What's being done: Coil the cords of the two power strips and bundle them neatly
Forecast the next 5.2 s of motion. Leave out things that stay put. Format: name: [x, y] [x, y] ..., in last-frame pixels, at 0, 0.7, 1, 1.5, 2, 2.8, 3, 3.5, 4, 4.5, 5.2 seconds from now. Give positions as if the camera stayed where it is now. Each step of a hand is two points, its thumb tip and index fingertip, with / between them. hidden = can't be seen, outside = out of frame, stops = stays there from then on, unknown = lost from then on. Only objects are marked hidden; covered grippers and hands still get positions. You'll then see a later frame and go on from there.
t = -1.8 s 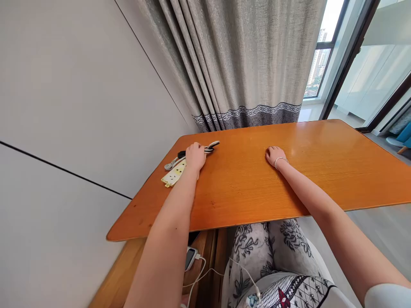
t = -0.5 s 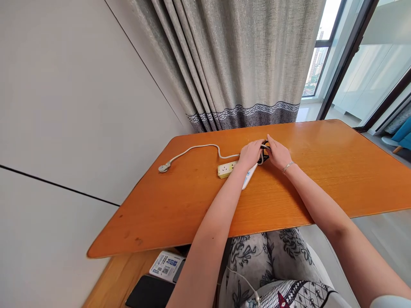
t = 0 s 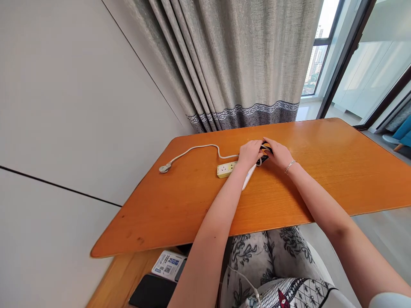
yellowish power strip with black cord: [227, 169] [225, 170] [225, 171] [228, 171] [230, 169] [231, 169] [231, 170] [228, 169] [230, 169] [244, 167] [230, 166]
white power strip with white cord: [249, 175] [247, 177] [247, 178] [250, 181] [251, 182] [248, 187] [247, 188] [248, 186] [249, 187] [248, 181] [253, 174]
left hand: [259, 150]/[262, 143] [259, 147]/[263, 139] [261, 148]/[255, 153] [262, 157]/[258, 160] [264, 155]/[260, 159] [272, 162]/[269, 155] [270, 157]/[265, 157] [264, 164]/[266, 160] [271, 170]/[271, 164] [249, 138]/[255, 145] [266, 155]/[267, 159]
right hand: [266, 150]/[261, 139] [268, 146]/[264, 140] [268, 147]/[266, 142] [266, 147]/[265, 140] [272, 143]/[277, 140] [268, 143]/[268, 135] [268, 143]/[264, 135] [263, 148]/[263, 144] [264, 146]/[264, 141] [263, 147]/[263, 144] [274, 138]/[276, 130]

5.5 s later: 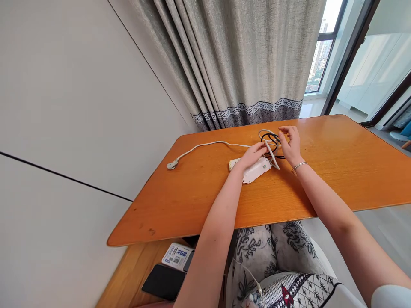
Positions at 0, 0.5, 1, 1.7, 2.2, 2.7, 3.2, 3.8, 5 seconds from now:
yellowish power strip with black cord: [234, 163] [234, 163] [234, 163] [243, 160] [263, 159] [262, 158] [255, 160] [216, 140] [251, 165]
white power strip with white cord: [257, 169] [257, 169] [258, 170] [256, 175] [239, 166] [221, 167] [226, 158] stops
left hand: [268, 148]/[272, 147] [257, 147]/[260, 148] [261, 152]/[263, 149] [269, 169]/[269, 157] [248, 153]/[248, 147] [240, 150]/[247, 150] [284, 152]/[284, 150] [202, 105]/[204, 104] [253, 123]/[254, 134]
right hand: [278, 132]/[277, 130] [280, 133]/[280, 136] [292, 125]/[289, 130] [327, 118]/[316, 122] [347, 123]/[333, 119] [324, 121]/[320, 122] [335, 116]/[321, 116] [338, 100]/[341, 92] [256, 118]/[256, 121]

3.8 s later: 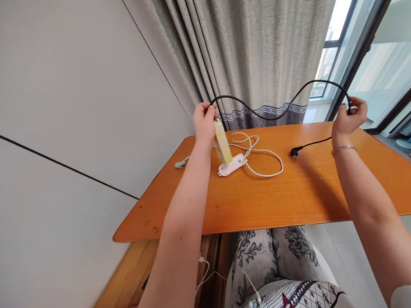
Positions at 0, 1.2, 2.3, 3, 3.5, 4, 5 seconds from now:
yellowish power strip with black cord: [222, 142] [256, 168] [212, 147] [246, 166] [243, 163] [247, 166] [252, 171]
left hand: [211, 108]/[213, 108] [260, 127]/[260, 138] [159, 121]/[163, 123] [229, 113]/[230, 127] [253, 121]/[253, 134] [260, 130]/[259, 141] [248, 120]/[242, 143]
right hand: [344, 107]/[346, 99] [262, 123]/[262, 126] [296, 127]/[298, 118] [261, 146]/[257, 140] [253, 157]/[258, 158] [267, 153]/[267, 148] [265, 132]/[258, 131]

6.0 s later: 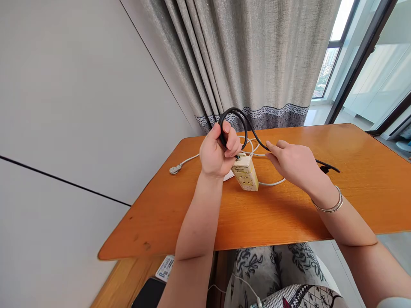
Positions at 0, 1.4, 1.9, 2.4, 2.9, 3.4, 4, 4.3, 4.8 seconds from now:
yellowish power strip with black cord: [245, 173] [262, 199] [263, 198] [261, 197] [251, 176] [254, 181] [238, 167] [240, 175] [248, 178]
left hand: [215, 117]/[222, 133] [259, 134]/[262, 154] [259, 129]/[258, 153] [261, 136]/[255, 154] [207, 114]/[216, 134] [199, 117]/[209, 137] [179, 110]/[198, 133] [202, 107]/[217, 135] [251, 125]/[249, 148]
right hand: [269, 152]/[267, 144] [275, 143]/[261, 132] [276, 142]/[266, 139] [277, 139]/[268, 141] [263, 160]/[257, 154] [247, 161]/[247, 140] [265, 159]/[263, 145] [266, 163]/[256, 158] [271, 156]/[259, 159]

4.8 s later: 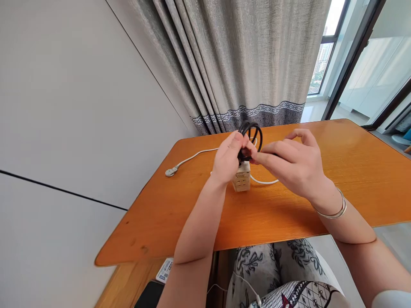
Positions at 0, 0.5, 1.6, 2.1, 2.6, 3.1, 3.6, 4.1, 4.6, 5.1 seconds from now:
yellowish power strip with black cord: [241, 177] [253, 188] [252, 190] [254, 183] [245, 166] [260, 149] [272, 140] [272, 136] [271, 134] [270, 141]
left hand: [243, 123]/[242, 147] [247, 128]/[249, 151] [257, 126]/[258, 148] [230, 114]/[237, 141] [192, 112]/[210, 133] [209, 112]/[225, 126] [232, 119]/[239, 135] [241, 120]/[243, 144] [255, 130]/[262, 141] [258, 132]/[266, 142]
right hand: [263, 154]/[252, 158] [262, 130]/[268, 107] [257, 131]/[264, 117] [250, 140]/[255, 117] [258, 178]/[250, 166] [265, 155]/[266, 128] [269, 143]/[286, 102] [268, 134]/[265, 127] [266, 130]/[273, 123] [262, 136]/[269, 128]

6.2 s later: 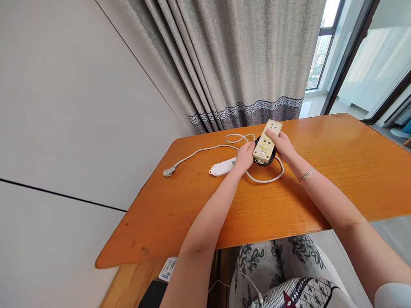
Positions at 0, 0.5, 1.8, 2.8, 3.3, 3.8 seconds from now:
yellowish power strip with black cord: [267, 141] [271, 138] [318, 134] stops
white power strip with white cord: [223, 168] [223, 168] [223, 168] [223, 168] [227, 167] [206, 170]
right hand: [263, 129]/[267, 131] [266, 127]/[270, 129] [319, 129]/[338, 132] [326, 132]/[335, 126] [255, 171]/[264, 171] [258, 144]/[258, 147]

